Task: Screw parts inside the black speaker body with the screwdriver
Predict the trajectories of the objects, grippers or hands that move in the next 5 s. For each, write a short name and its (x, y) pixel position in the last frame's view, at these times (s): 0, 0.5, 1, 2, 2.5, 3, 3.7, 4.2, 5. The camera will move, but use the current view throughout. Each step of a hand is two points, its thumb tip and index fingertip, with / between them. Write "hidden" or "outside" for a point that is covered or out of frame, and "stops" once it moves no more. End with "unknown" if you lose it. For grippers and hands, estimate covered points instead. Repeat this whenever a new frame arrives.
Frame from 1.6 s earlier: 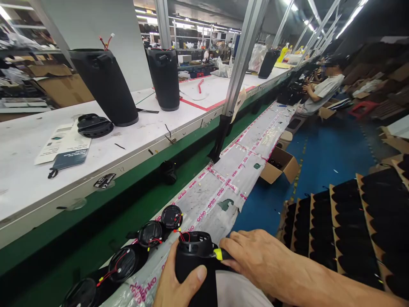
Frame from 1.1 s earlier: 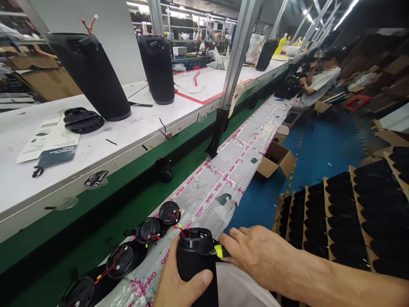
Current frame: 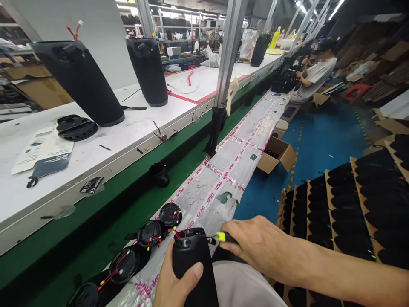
black cylindrical speaker body: (194, 267) (195, 268) (195, 272) (195, 268) (195, 270) (194, 272) (195, 275) (199, 270) (196, 271)
yellow and black screwdriver: (222, 237) (213, 252) (214, 253) (216, 248) (218, 244) (216, 244) (217, 241) (213, 240) (218, 248)
left hand: (197, 258)/(183, 235) (202, 262)/(182, 234) (204, 262)/(186, 234) (201, 259)/(185, 236) (187, 249)/(182, 234) (189, 251)/(178, 235) (194, 254)/(176, 235) (189, 248)/(183, 232) (195, 252)/(192, 230)
right hand: (221, 251)/(227, 243) (217, 260)/(222, 250) (216, 260)/(222, 253) (214, 252)/(216, 244) (227, 245)/(222, 237) (232, 231)/(220, 229) (229, 228)/(222, 228) (216, 250)/(208, 228) (221, 257)/(223, 248)

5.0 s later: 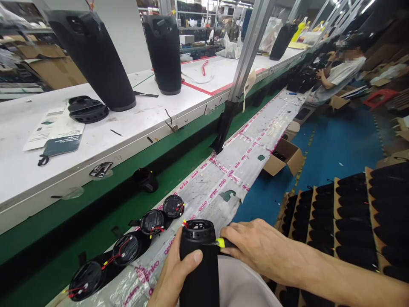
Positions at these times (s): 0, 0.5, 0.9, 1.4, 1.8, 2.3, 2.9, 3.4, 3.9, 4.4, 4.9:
black cylindrical speaker body: (199, 263) (200, 264) (199, 264) (200, 266) (200, 263) (200, 263) (193, 266) stops
yellow and black screwdriver: (222, 243) (223, 242) (222, 243) (222, 248) (225, 234) (210, 233) (212, 244) (212, 246) (213, 249) (211, 244) (217, 229)
left hand: (200, 245)/(196, 222) (202, 247)/(196, 222) (205, 250)/(196, 224) (208, 253)/(189, 225) (195, 248)/(194, 227) (192, 248)/(194, 228) (189, 248)/(190, 227) (195, 246)/(192, 227) (197, 249)/(186, 230) (198, 247)/(186, 226) (179, 242)/(183, 232)
right hand: (224, 252)/(228, 244) (224, 250)/(228, 243) (223, 250)/(227, 244) (225, 252)/(230, 247) (220, 240)/(222, 236) (208, 242)/(204, 229) (214, 253)/(213, 243) (215, 253)/(218, 246) (220, 251)/(221, 250) (219, 245)/(220, 243) (213, 240)/(215, 235)

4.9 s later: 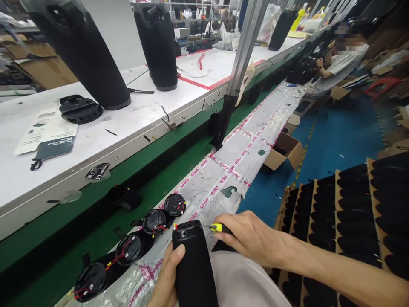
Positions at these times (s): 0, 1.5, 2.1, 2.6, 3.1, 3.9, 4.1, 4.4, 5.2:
yellow and black screwdriver: (219, 228) (213, 245) (208, 242) (212, 243) (214, 241) (218, 245) (218, 248) (217, 247) (217, 244)
left hand: (181, 241)/(185, 231) (198, 250)/(186, 227) (185, 243)/(191, 229) (187, 245)/(188, 225) (193, 248)/(191, 224) (201, 252)/(181, 230) (201, 252)/(182, 231) (200, 251)/(181, 228) (200, 251)/(191, 225)
right hand: (215, 239)/(217, 233) (220, 245)/(222, 244) (208, 249)/(210, 241) (213, 252)/(216, 242) (215, 245)/(218, 238) (233, 247)/(230, 254) (232, 247)/(229, 252) (227, 246)/(226, 248) (227, 243)/(226, 245)

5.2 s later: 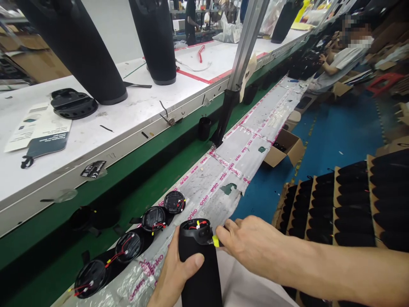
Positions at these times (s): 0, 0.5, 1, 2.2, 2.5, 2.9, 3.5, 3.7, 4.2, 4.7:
black cylindrical speaker body: (200, 262) (194, 263) (192, 264) (188, 262) (183, 258) (184, 259) (193, 259) (195, 261) (190, 265) (188, 267)
yellow and black screwdriver: (217, 241) (210, 238) (210, 240) (209, 244) (206, 240) (198, 235) (208, 233) (207, 231) (205, 243) (205, 246)
left hand: (201, 249)/(191, 222) (185, 244)/(184, 224) (192, 246)/(184, 224) (195, 245)/(175, 227) (191, 239)/(162, 227) (187, 238)/(167, 225) (176, 246)/(182, 224) (174, 245)/(180, 224) (174, 247)/(177, 232) (180, 248)/(175, 231)
right hand: (228, 240)/(226, 242) (210, 248)/(215, 238) (214, 242)/(217, 239) (233, 244)/(218, 239) (233, 246)/(219, 244) (222, 238)/(208, 234) (207, 243)/(205, 236) (209, 244)/(202, 228) (210, 258)/(204, 241) (208, 257)/(210, 252)

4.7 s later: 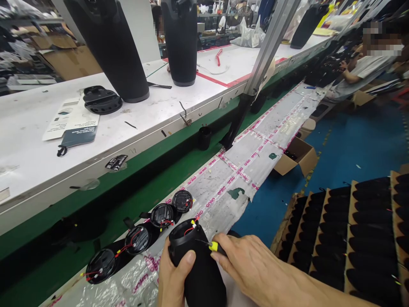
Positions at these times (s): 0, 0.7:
left hand: (191, 246)/(185, 229) (193, 245)/(170, 230)

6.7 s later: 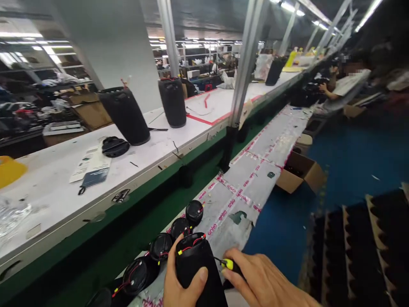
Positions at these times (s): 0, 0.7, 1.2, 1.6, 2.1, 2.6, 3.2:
black cylindrical speaker body: (200, 272) (203, 287) (209, 298) (206, 298) (204, 299) (207, 299) (208, 299)
yellow and black screwdriver: (229, 264) (218, 272) (222, 279) (220, 280) (225, 276) (223, 272) (227, 270)
left hand: (201, 262)/(181, 238) (198, 265)/(180, 245) (205, 273)/(190, 250) (206, 272)/(189, 251) (190, 268)/(188, 251) (196, 271)/(188, 245) (200, 272)/(194, 245)
right hand: (236, 280)/(227, 267) (219, 281)/(225, 280) (225, 292)/(228, 281) (226, 285)/(226, 275) (226, 283)/(225, 277) (225, 275)/(229, 272) (232, 269)/(232, 266)

